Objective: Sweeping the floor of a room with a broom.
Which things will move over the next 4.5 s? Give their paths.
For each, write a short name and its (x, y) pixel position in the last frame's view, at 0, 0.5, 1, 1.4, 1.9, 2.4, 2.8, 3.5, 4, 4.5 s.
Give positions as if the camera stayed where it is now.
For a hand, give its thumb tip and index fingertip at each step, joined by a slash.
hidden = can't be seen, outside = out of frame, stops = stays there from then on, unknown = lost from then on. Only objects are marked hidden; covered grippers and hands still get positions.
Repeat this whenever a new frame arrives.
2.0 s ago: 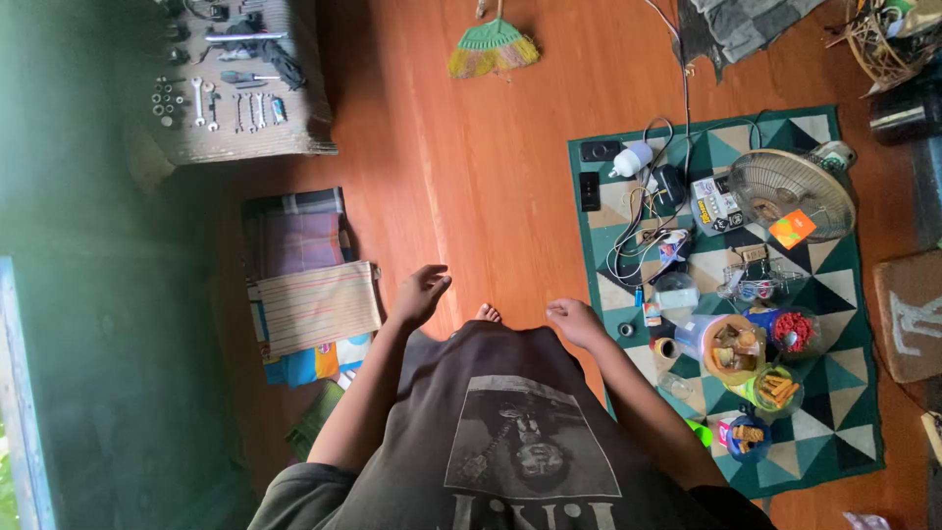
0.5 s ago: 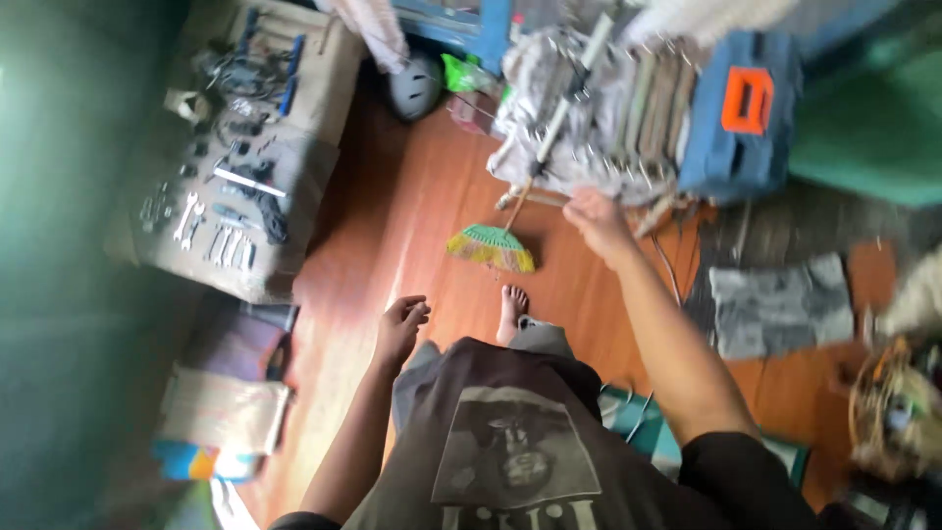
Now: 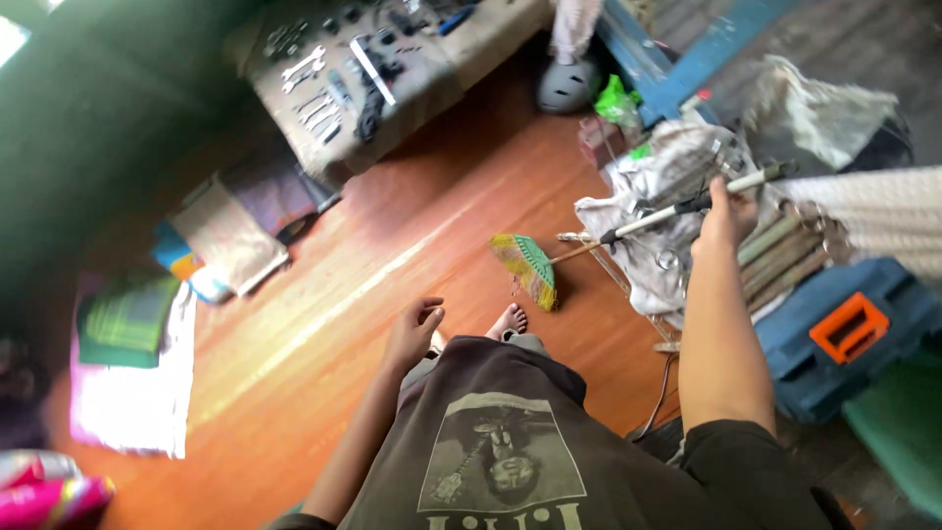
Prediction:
broom with green and yellow head: (609, 237) (501, 296) (250, 463) outside outside outside outside outside (59, 528) (193, 413)
left hand: (441, 308)/(442, 300) (405, 326)/(406, 316) (225, 492)/(241, 482) outside outside outside outside outside outside (124, 506)/(130, 485)
right hand: (719, 177)/(727, 180) (499, 268)/(507, 269) (279, 441)/(275, 429) outside outside outside outside outside outside (198, 439)/(193, 437)

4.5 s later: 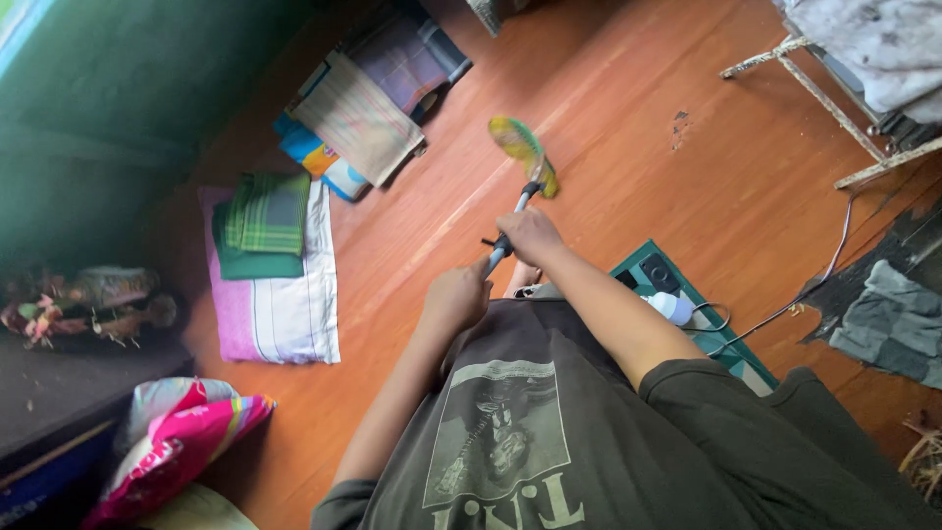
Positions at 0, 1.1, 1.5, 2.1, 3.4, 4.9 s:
broom with green and yellow head: (528, 191) (660, 96) (636, 107) (658, 115) (629, 203) (686, 320)
left hand: (489, 286)/(483, 269) (560, 144)/(558, 136) (557, 183)/(553, 179) (540, 109)/(540, 123) (560, 126)/(556, 132) (627, 276)/(616, 265)
right hand: (509, 238)/(507, 234) (607, 234)/(618, 230) (567, 172)/(551, 185) (605, 211)/(596, 225) (572, 285)/(558, 295) (646, 431)/(638, 439)

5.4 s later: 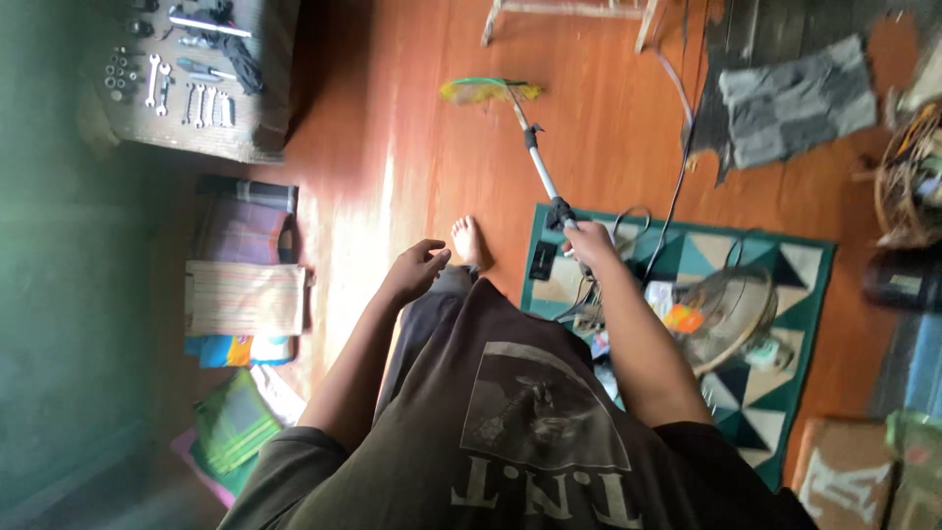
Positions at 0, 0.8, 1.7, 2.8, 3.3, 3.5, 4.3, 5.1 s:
broom with green and yellow head: (531, 138) (471, 37) outside (400, 19) (398, 55) (379, 85) (381, 449) (309, 308)
left hand: (447, 250)/(441, 244) (415, 149)/(401, 147) (466, 158)/(451, 174) (459, 141)/(442, 155) (452, 163)/(435, 176) (452, 181)/(439, 188) (412, 511)/(411, 485) (332, 346)/(330, 332)
right hand: (567, 230)/(567, 242) (493, 117)/(489, 92) (450, 31)/(430, 16) (492, 48)/(461, 42) (484, 74)/(453, 72) (458, 119)/(429, 107) (419, 421)/(377, 435) (361, 298)/(347, 298)

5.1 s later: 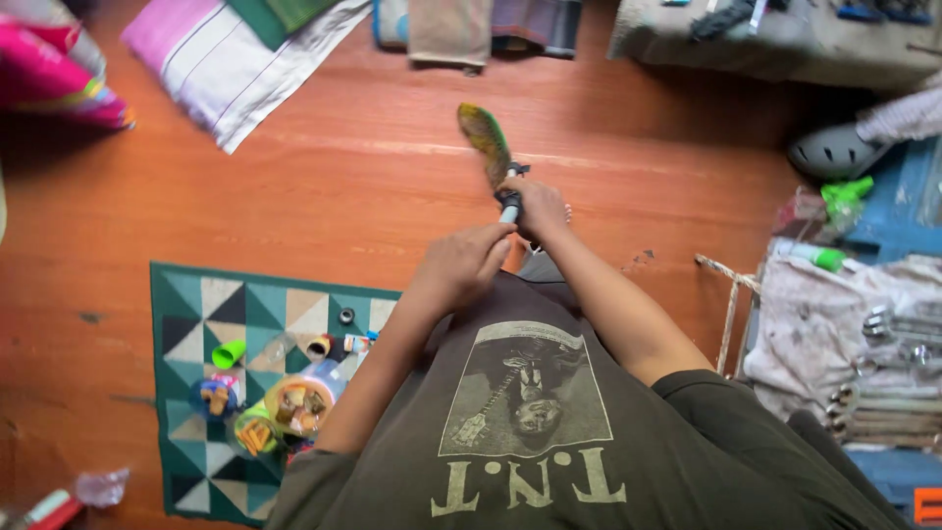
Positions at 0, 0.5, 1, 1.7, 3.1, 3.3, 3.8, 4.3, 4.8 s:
broom with green and yellow head: (512, 174) (782, 124) (823, 164) (724, 167) (712, 452) (714, 476) (669, 430) (682, 374) (397, 174)
left hand: (502, 241)/(509, 227) (676, 175)/(680, 164) (763, 152)/(756, 155) (643, 134)/(672, 135) (651, 409)/(667, 415) (664, 420)/(675, 412) (576, 388)/(593, 358) (538, 228)/(530, 207) (277, 211)/(272, 210)
right hand: (503, 208)/(502, 192) (678, 173)/(687, 158) (722, 174)/(732, 166) (640, 169)/(646, 164) (654, 402)/(662, 403) (650, 405)/(660, 403) (598, 369)/(602, 370) (630, 422)/(630, 404) (446, 236)/(441, 239)

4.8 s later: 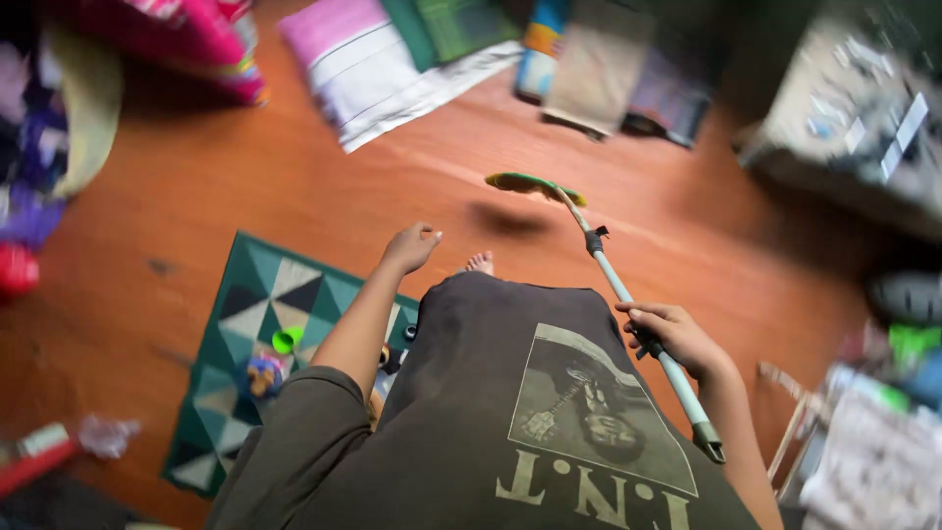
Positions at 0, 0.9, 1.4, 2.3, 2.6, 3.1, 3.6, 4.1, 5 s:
broom with green and yellow head: (595, 241) (251, 76) outside (7, 150) outside outside outside outside (178, 194)
left hand: (440, 234)/(428, 230) (243, 192)/(258, 195) (150, 50)/(168, 54) (48, 45)/(77, 52) outside outside outside outside (98, 57)/(130, 58)
right hand: (635, 313)/(618, 310) (289, 66)/(318, 92) outside outside outside outside outside outside (68, 177)/(109, 200)

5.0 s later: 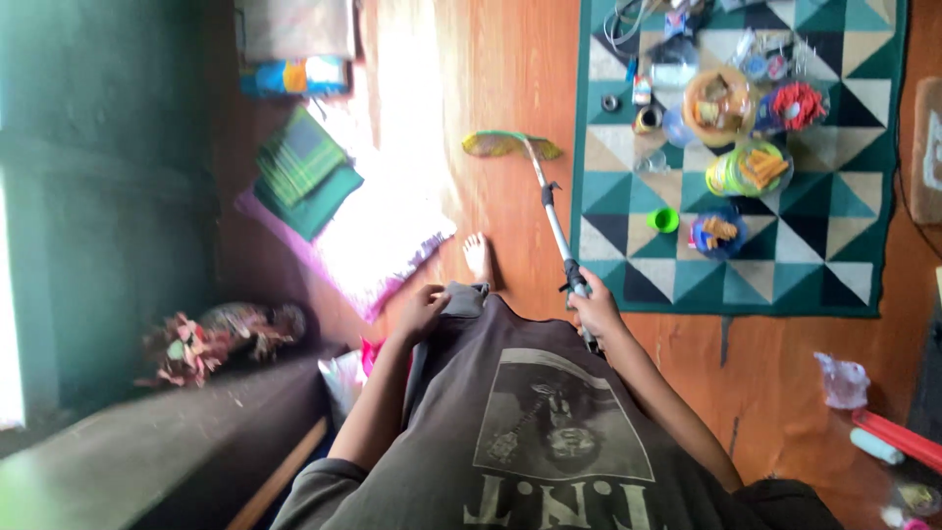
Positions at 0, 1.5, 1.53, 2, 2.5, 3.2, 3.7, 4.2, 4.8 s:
broom with green and yellow head: (548, 194) outside outside outside outside outside outside outside outside
left hand: (448, 294)/(440, 288) outside outside outside outside outside outside outside outside
right hand: (570, 295)/(579, 266) outside outside outside outside outside outside outside outside

